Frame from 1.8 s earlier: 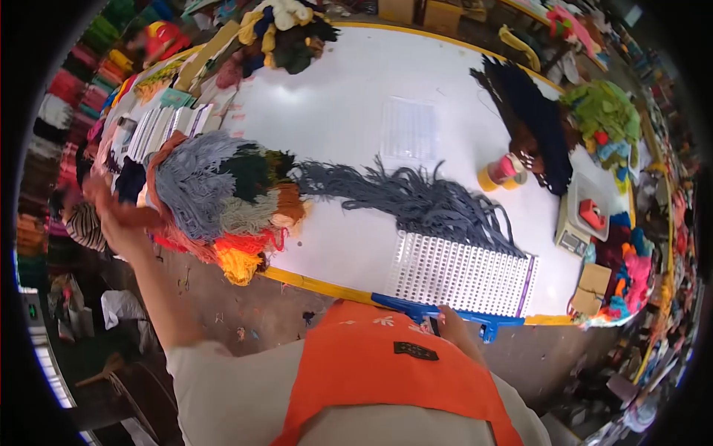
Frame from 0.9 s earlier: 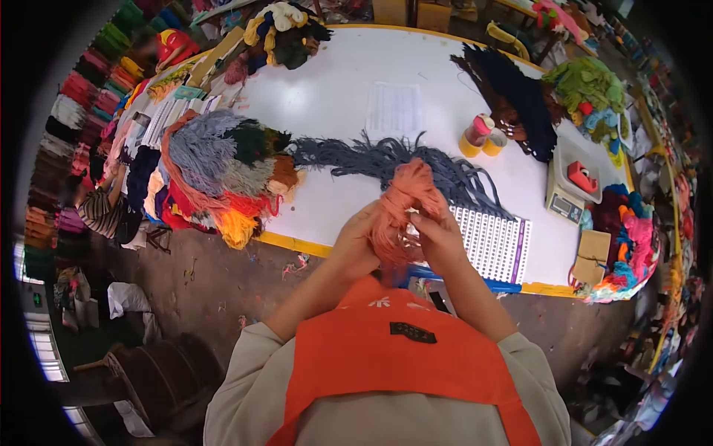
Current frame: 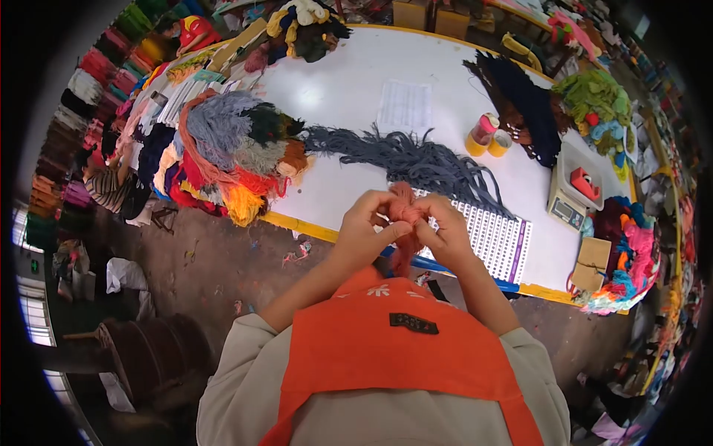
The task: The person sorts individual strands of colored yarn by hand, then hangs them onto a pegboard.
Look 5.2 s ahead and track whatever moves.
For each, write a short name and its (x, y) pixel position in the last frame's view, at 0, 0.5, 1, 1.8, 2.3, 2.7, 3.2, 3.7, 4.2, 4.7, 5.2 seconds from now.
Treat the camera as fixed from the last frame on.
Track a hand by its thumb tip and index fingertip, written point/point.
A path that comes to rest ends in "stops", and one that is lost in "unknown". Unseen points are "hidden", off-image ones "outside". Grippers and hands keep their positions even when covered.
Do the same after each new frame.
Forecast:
salmon-pink yarn bundle: (403, 210) (402, 224) (408, 216) (399, 219) (414, 209) (251, 161) (280, 217) (278, 224) (286, 218) (294, 219) (295, 224)
left hand: (400, 214)/(396, 205) (393, 204)/(399, 205) (389, 200)/(404, 192) (385, 199)/(386, 196) (352, 266)/(346, 277) (158, 162)/(173, 177) (277, 200)/(297, 191) (275, 191)/(309, 183) (276, 183)/(318, 188) (282, 182)/(327, 190) (295, 196)/(327, 198)
right hand: (420, 220)/(416, 211) (421, 231)/(421, 214) (423, 223)/(427, 214) (430, 220)/(429, 186) (471, 178)/(457, 173) (437, 223)/(437, 223) (395, 244)/(396, 239) (301, 209)/(303, 207) (318, 206)/(314, 208) (329, 205)/(327, 207) (315, 218)/(315, 216)

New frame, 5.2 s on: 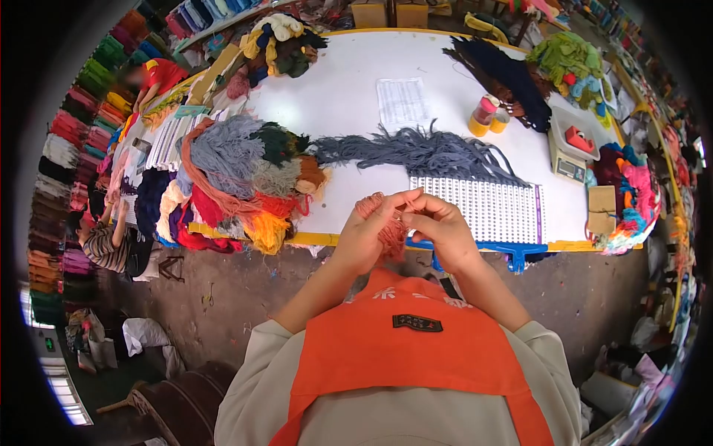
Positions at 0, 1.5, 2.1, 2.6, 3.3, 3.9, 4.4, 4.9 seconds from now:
salmon-pink yarn bundle: (389, 226) (303, 191) (320, 142) (303, 136) (369, 159) (354, 164) (364, 163) (367, 170)
left hand: (387, 197)/(414, 194) (229, 198)/(236, 196) (236, 156)/(246, 155) (227, 138)/(241, 128) (397, 158)/(401, 158) (371, 157)/(375, 164) (384, 159)/(387, 163) (384, 158)/(385, 162)
right hand: (408, 215)/(406, 214) (562, 179)/(562, 178) (556, 166)/(557, 166) (544, 151)/(543, 152) (402, 113)/(397, 120) (388, 123)/(387, 123) (398, 126)/(395, 124) (400, 138)/(394, 126)

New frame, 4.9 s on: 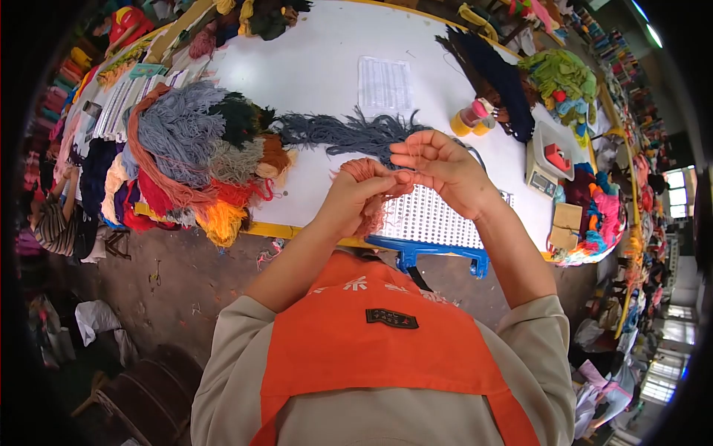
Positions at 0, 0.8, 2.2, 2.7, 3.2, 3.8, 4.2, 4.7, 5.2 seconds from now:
salmon-pink yarn bundle: (369, 192) (361, 190) (365, 195) (372, 196) (367, 204) (276, 182) (246, 174) (238, 174) (256, 162)
left hand: (391, 178)/(390, 183) (377, 179)/(377, 180) (372, 166)/(376, 171) (372, 155)/(385, 171) (370, 186)/(373, 193) (230, 146)/(234, 153) (158, 149)/(162, 150) (149, 157)/(152, 159) (103, 169)/(107, 164)
right hand: (418, 161)/(410, 142) (435, 140)/(430, 133) (468, 139)/(461, 136) (392, 185)/(384, 178) (437, 153)/(433, 153) (528, 161)/(525, 156) (550, 172)/(550, 169) (573, 185)/(574, 183) (606, 197)/(605, 196)

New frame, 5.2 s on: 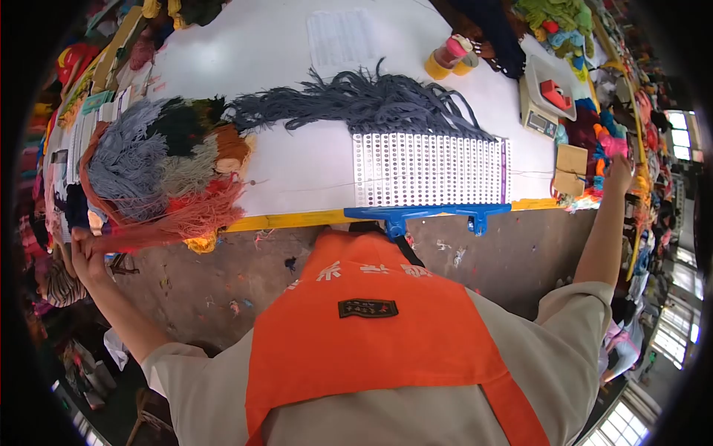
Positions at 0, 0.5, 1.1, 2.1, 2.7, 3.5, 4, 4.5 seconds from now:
salmon-pink yarn bundle: (156, 232) (292, 167) (280, 169) (235, 184) (288, 197) (162, 228) (224, 174) (295, 150)
left hand: (74, 233)/(76, 228) (313, 97)/(319, 98) (325, 155)/(330, 162) (248, 150)/(298, 149) (248, 162)/(322, 139) (91, 210)/(94, 202) (269, 145)/(277, 144) (353, 138)/(350, 143)

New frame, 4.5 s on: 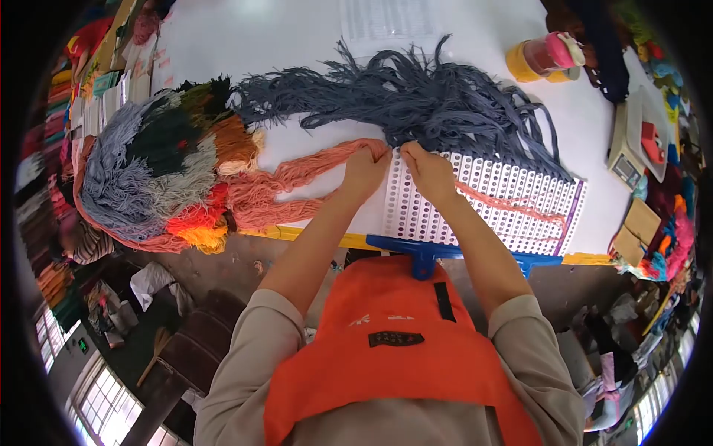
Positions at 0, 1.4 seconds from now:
salmon-pink yarn bundle: (306, 169) (221, 160)
left hand: (389, 155)/(385, 159) (168, 136)/(175, 136)

